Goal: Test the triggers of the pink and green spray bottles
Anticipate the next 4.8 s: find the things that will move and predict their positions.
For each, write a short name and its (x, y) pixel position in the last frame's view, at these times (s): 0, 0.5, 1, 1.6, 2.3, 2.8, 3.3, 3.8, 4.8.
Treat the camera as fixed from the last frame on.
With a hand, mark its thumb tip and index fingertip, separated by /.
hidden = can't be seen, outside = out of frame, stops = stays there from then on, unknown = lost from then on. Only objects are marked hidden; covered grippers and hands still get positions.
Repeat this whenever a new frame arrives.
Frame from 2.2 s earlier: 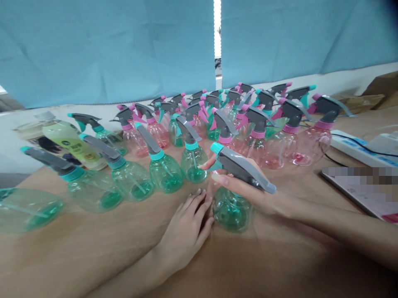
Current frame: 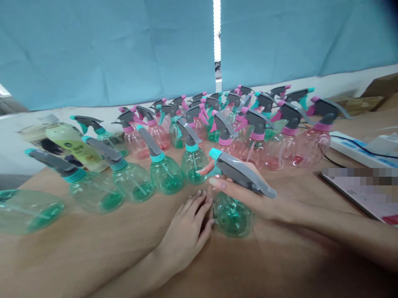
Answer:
green spray bottle with grey and teal trigger head: (234, 204) (235, 205) (237, 206) (235, 207) (234, 208) (238, 207) (240, 233) outside (62, 210)
green spray bottle with grey and teal trigger head: (93, 189) (93, 189) (93, 189) (93, 189) (93, 189) (93, 189) (93, 189) (93, 189) (108, 193)
left hand: (211, 220)/(214, 202) (211, 219)/(215, 202) (210, 219)/(214, 204) (210, 220)/(213, 203) (209, 220)/(214, 204) (202, 213)/(211, 204) (229, 260)/(221, 216) outside (54, 222)/(31, 214)
right hand: (211, 186)/(209, 179) (211, 183)/(216, 183) (216, 179)/(235, 193) (212, 184)/(210, 181) (212, 185)/(207, 180) (217, 176)/(225, 186) (209, 215)/(205, 199) unknown

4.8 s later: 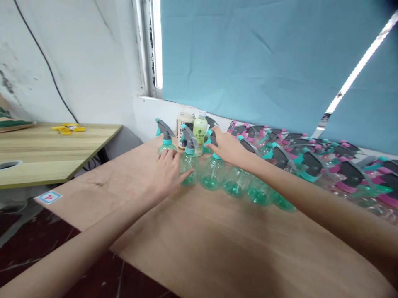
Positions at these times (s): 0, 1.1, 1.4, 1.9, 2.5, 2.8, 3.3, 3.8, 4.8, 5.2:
green spray bottle with grey and teal trigger head: (213, 168) (340, 250) (366, 254) (372, 239) (378, 241) (374, 241) (376, 242) (376, 241) (377, 243) (380, 241)
left hand: (192, 169)/(184, 157) outside/(340, 229) outside/(358, 227) (321, 254)/(327, 225) (320, 256)/(321, 232) (322, 256)/(322, 233) (324, 257)/(322, 236) (323, 257)/(322, 238) stops
right hand: (209, 144)/(212, 132) outside/(366, 199) outside/(395, 203) (393, 204)/outside outside/(379, 207) (389, 206)/(366, 196) (390, 206)/(366, 196) (389, 205)/(367, 197) outside/(384, 216) outside/(395, 219)

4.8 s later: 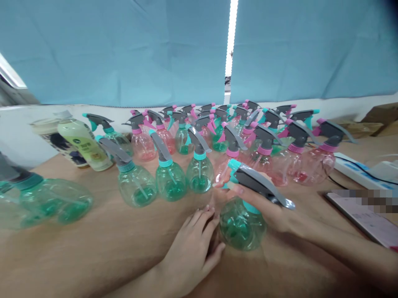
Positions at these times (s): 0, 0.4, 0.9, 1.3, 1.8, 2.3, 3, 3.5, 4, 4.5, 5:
right hand: (232, 186)/(233, 198) (233, 184)/(239, 199) (230, 187)/(222, 180) (229, 188)/(220, 178) (230, 186)/(220, 182) (229, 186)/(217, 180) (229, 189)/(223, 185) unknown

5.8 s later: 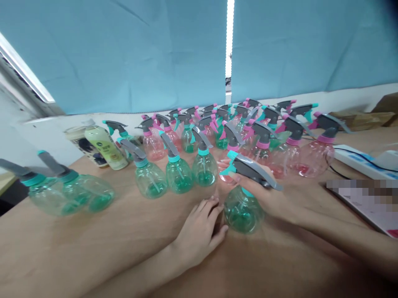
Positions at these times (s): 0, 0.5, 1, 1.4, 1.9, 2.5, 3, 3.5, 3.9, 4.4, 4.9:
right hand: (231, 175)/(237, 180) (230, 175)/(233, 179) (231, 177)/(231, 181) (230, 178)/(231, 182) (231, 177)/(235, 181) (232, 176)/(226, 175) (232, 177)/(231, 178) (231, 175)/(240, 183) (232, 175)/(228, 175) stops

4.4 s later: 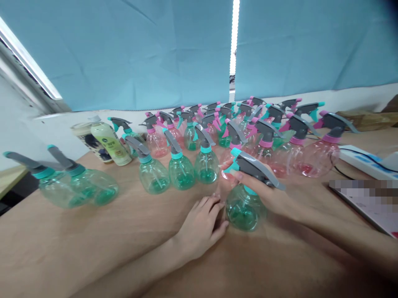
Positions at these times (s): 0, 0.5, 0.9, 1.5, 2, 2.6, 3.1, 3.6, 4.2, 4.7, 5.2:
right hand: (232, 173)/(226, 169) (234, 172)/(227, 171) (233, 173)/(228, 171) (233, 173)/(230, 172) (233, 174)/(230, 174) (233, 173)/(229, 171) (234, 173)/(233, 175) (233, 173)/(227, 169) (234, 173)/(243, 181) (233, 172)/(227, 170) (234, 173)/(229, 172)

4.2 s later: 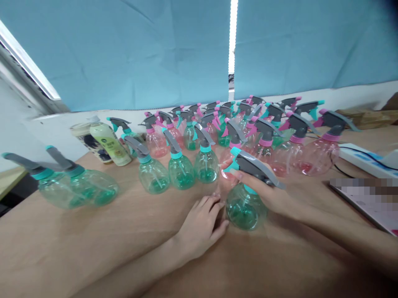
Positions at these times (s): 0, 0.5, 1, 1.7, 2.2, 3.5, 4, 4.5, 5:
right hand: (233, 172)/(243, 181) (233, 172)/(227, 169) (234, 172)/(229, 172) (233, 172)/(225, 167) stops

